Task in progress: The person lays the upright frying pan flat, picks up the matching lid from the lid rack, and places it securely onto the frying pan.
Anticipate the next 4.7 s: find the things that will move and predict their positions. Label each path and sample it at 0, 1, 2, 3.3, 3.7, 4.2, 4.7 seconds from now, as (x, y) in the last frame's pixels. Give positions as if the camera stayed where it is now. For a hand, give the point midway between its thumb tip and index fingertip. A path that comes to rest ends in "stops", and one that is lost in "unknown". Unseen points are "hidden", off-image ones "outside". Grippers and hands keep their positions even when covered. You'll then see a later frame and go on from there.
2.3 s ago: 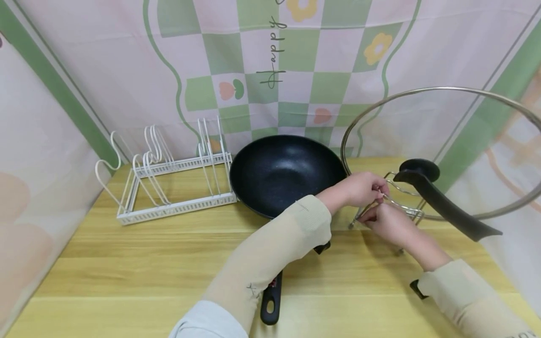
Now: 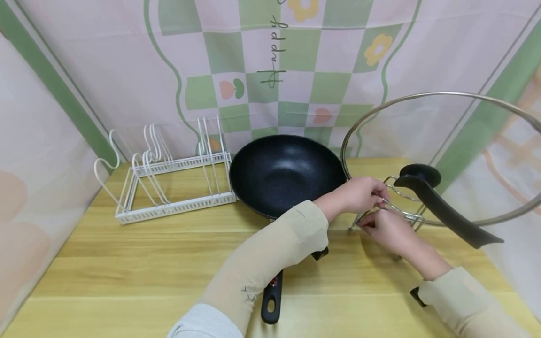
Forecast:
right hand: (371, 227) (372, 230) (373, 232) (371, 238) (376, 234) (391, 206) (429, 185)

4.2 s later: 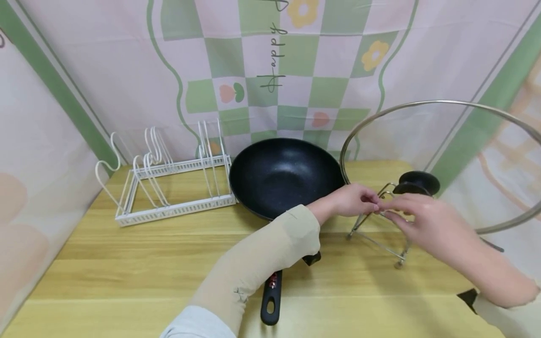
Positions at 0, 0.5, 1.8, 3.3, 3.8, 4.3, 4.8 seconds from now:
glass pan lid with black handle: (444, 166) (444, 166) (440, 165) (441, 159) (446, 152) (448, 145) (450, 143)
right hand: (388, 208) (424, 187) (417, 189) (428, 182) (430, 177) (434, 172) (437, 169)

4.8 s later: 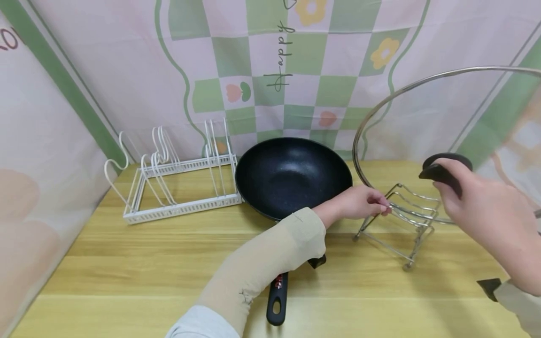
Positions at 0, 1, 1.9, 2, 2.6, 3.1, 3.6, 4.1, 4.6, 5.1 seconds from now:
glass pan lid with black handle: (462, 145) (469, 134) (476, 120) (477, 119) (478, 111) (475, 104) (468, 99) (458, 93) (453, 96) (439, 100)
left hand: (399, 211) (399, 212) (398, 211) (398, 211) (398, 210) (398, 211) (386, 202) (374, 184) (345, 168) (327, 150)
right hand: (448, 171) (458, 164) (465, 150) (465, 148) (469, 140) (468, 136) (458, 133) (449, 128) (443, 130) (428, 129)

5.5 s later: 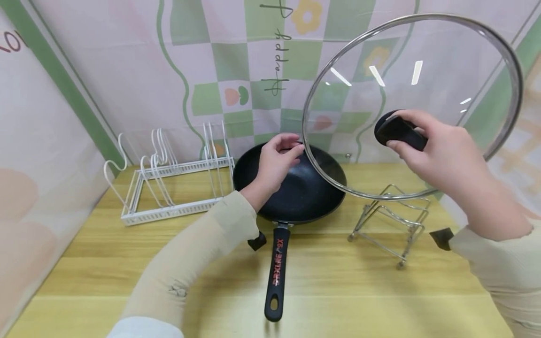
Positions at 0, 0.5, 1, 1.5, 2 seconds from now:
glass pan lid with black handle: (411, 107) (395, 112) (376, 118) (353, 125) (340, 129)
left hand: (314, 142) (305, 146) (296, 148) (283, 153) (277, 158)
right hand: (404, 130) (390, 132) (376, 131) (357, 132) (348, 131)

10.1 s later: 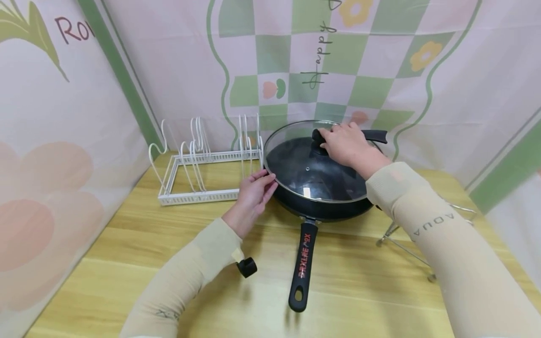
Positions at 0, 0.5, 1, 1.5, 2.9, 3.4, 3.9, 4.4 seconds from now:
glass pan lid with black handle: (323, 161) (322, 164) (322, 166) (322, 168) (322, 171) stops
left hand: (283, 173) (284, 176) (284, 177) (284, 178) (284, 180) stops
right hand: (331, 137) (330, 141) (331, 143) (331, 145) (331, 149) stops

